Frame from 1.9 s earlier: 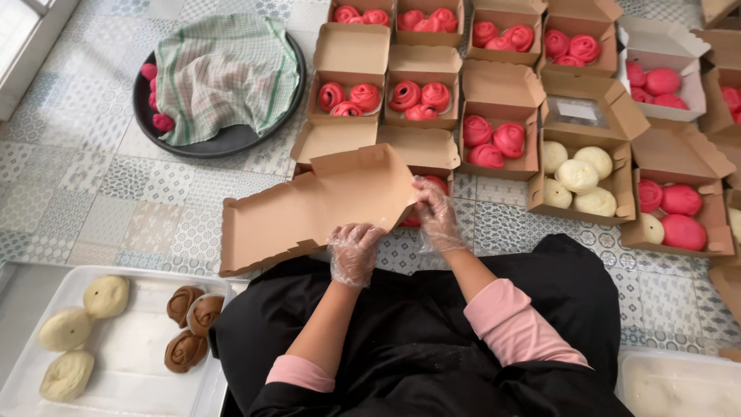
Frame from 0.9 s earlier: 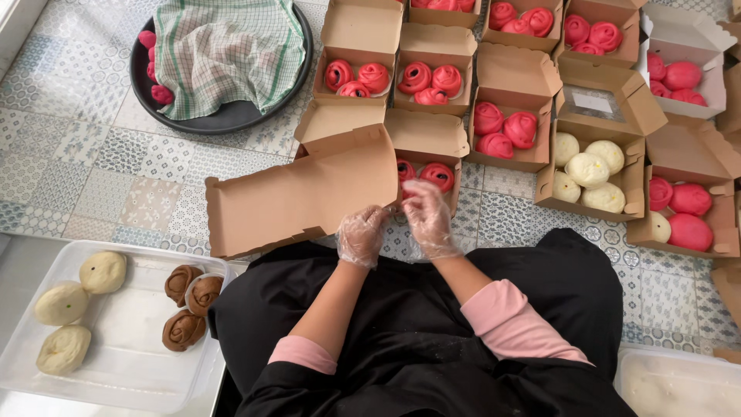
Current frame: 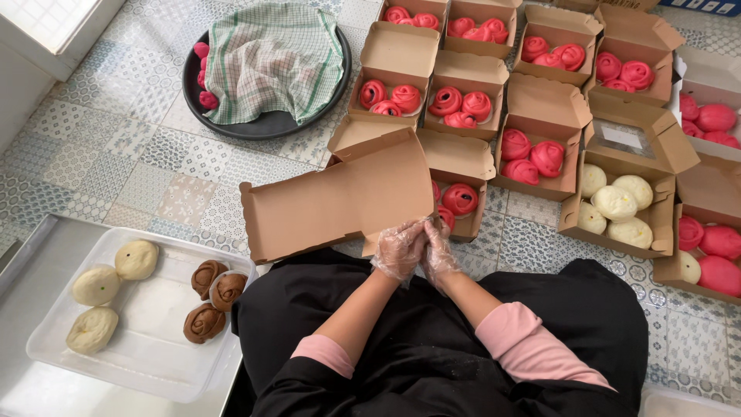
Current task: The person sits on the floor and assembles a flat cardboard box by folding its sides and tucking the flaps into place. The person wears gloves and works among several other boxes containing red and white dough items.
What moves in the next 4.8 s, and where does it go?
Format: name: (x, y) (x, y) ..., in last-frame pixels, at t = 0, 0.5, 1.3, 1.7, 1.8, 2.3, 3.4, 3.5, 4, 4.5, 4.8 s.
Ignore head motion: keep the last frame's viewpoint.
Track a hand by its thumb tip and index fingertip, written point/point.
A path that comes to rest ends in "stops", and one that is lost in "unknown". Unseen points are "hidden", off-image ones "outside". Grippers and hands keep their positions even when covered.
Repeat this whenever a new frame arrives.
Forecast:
left hand: (428, 236)/(430, 231) (411, 223)/(416, 220) (416, 234)/(415, 232) (410, 228)/(407, 229) (407, 226)/(405, 227) (406, 223)/(407, 221) (412, 224)/(411, 218) (411, 225)/(410, 218) (412, 226)/(409, 223) (415, 228)/(415, 224) (414, 231)/(414, 233)
right hand: (425, 222)/(432, 223) (421, 233)/(433, 230) (415, 229)/(418, 237) (417, 229)/(427, 229) (417, 222)/(420, 225) (424, 229)/(427, 231) (422, 229)/(420, 239) (421, 229)/(420, 239) (423, 225)/(421, 239) (425, 226)/(422, 239) (424, 230)/(429, 240)

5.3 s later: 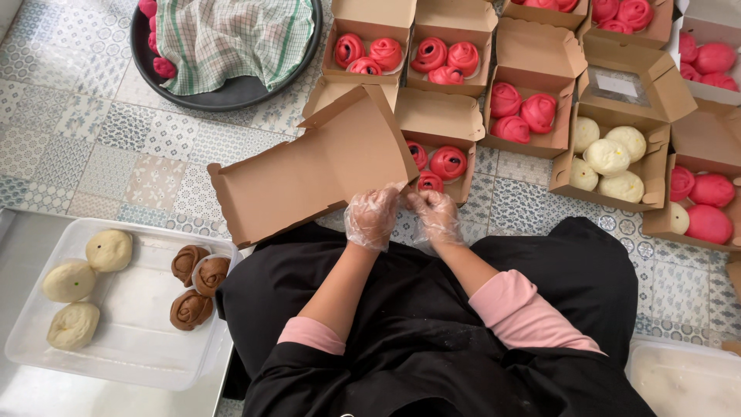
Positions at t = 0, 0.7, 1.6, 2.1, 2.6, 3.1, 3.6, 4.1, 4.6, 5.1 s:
brown cardboard folding box: (315, 169) (316, 172) (321, 174) (342, 171) (366, 160) (373, 162) (370, 156) (369, 154) (373, 153) (379, 156)
left hand: (398, 202)/(396, 202) (405, 205)/(411, 202) (406, 204)/(408, 202) (410, 217)/(407, 203) (387, 207)/(381, 207) (395, 215)/(395, 221) (388, 216)/(385, 210) (384, 205)/(378, 205) (390, 204)/(384, 202) (401, 208)/(393, 207)
right hand: (405, 201)/(408, 211) (407, 201)/(410, 209) (417, 191)/(425, 207) (441, 175)/(442, 166) (481, 152)/(481, 153) (406, 204)/(405, 201) (421, 183)/(421, 192) (424, 193)/(425, 195) (422, 189)/(428, 196) (435, 170)/(449, 177)

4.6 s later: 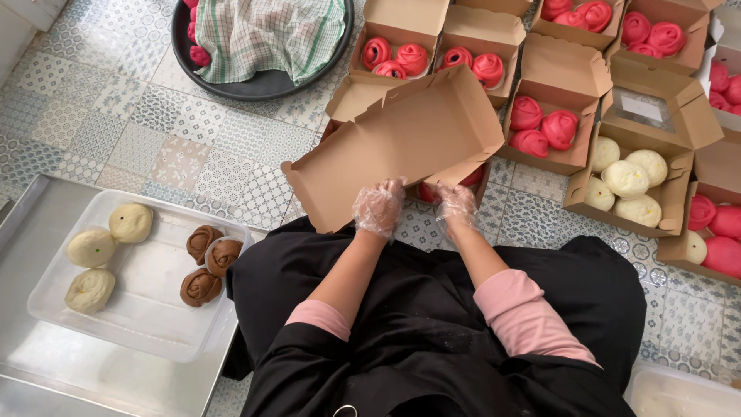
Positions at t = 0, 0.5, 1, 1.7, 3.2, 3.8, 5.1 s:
brown cardboard folding box: (391, 151) (397, 154) (438, 137) (423, 136) (434, 144) (407, 148) (395, 199)
left hand: (403, 202)/(398, 199) (414, 206)/(406, 205) (430, 214)/(386, 186) (382, 217)/(373, 196) (430, 223)/(420, 206) (412, 202)/(394, 201) (390, 196)/(379, 198)
right hand: (436, 190)/(441, 198) (450, 171)/(464, 180) (438, 176)/(453, 181) (415, 212)/(423, 220) (448, 188)/(446, 195) (467, 193)/(466, 182) (433, 196)/(436, 196)

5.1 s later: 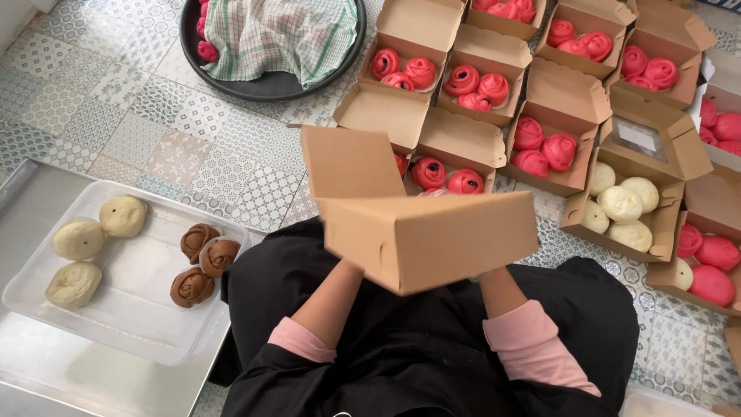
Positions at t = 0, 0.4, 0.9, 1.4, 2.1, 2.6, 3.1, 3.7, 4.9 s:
brown cardboard folding box: (405, 214) (398, 167) (394, 164) (390, 161) (433, 147) (413, 150) (391, 169) stops
left hand: (402, 212)/(388, 212) (393, 205)/(386, 216) (358, 190)/(368, 194) (322, 245)/(364, 239) (404, 216)/(415, 202) (403, 217)/(404, 216) (405, 219)/(398, 222) (402, 221)/(396, 219) (412, 225)/(410, 222)
right hand: (445, 215)/(445, 213) (420, 231)/(433, 241) (409, 240)/(416, 224) (406, 236)/(423, 230) (443, 204)/(437, 219) (434, 209)/(447, 213) (443, 204)/(451, 206) (446, 204)/(451, 210) (432, 212)/(424, 192)

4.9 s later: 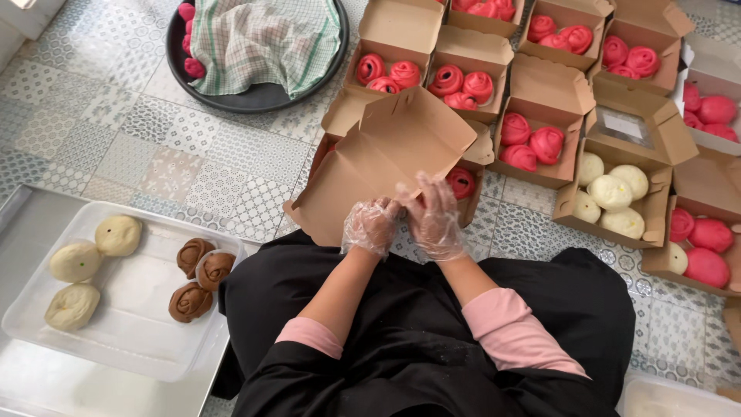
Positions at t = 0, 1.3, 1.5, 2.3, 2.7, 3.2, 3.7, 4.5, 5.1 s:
brown cardboard folding box: (377, 164) (384, 160) (379, 179) (370, 148) (372, 159) (388, 165) (395, 141) (384, 157) (363, 156)
left hand: (399, 222)/(397, 219) (407, 221)/(381, 203) (391, 206)/(388, 214) (365, 205)/(356, 192) (383, 208)/(381, 205) (403, 227)/(404, 222) (397, 210)/(388, 207) (428, 239)/(418, 254) (362, 216)/(366, 220)
right hand: (417, 208)/(406, 189) (414, 206)/(409, 201) (410, 208)/(401, 204) (411, 205)/(414, 198) (415, 190)/(435, 180) (438, 193)/(455, 190) (429, 201)/(433, 180) (423, 210)/(433, 193) (425, 196)/(427, 190)

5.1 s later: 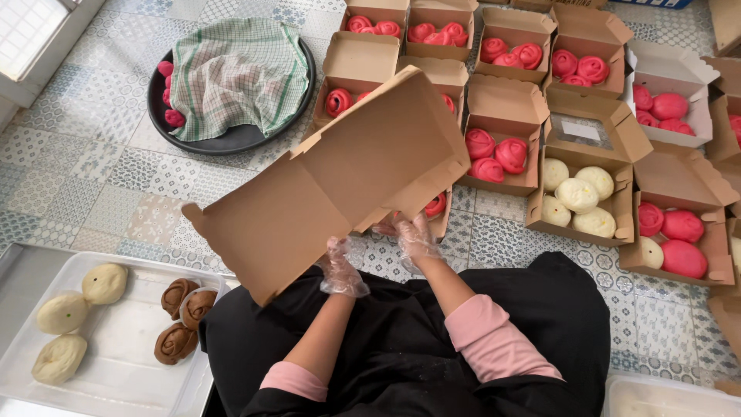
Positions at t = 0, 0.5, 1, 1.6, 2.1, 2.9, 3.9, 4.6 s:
brown cardboard folding box: (330, 185) (314, 192) (342, 175) (384, 179) (353, 187) (338, 185) (381, 190) (315, 265)
left hand: (335, 242)/(340, 245) (334, 261)/(297, 255) (280, 244)/(283, 230) (373, 273)/(353, 237) (346, 245)/(289, 231) (261, 238)/(288, 209) (324, 228)/(285, 204) (282, 233)/(303, 217)
right hand: (391, 217)/(394, 211) (373, 232)/(377, 222) (392, 239)/(396, 237) (423, 215)/(436, 215) (387, 245)/(394, 233) (383, 243)/(387, 229) (376, 245)/(384, 217) (352, 281)/(358, 240)

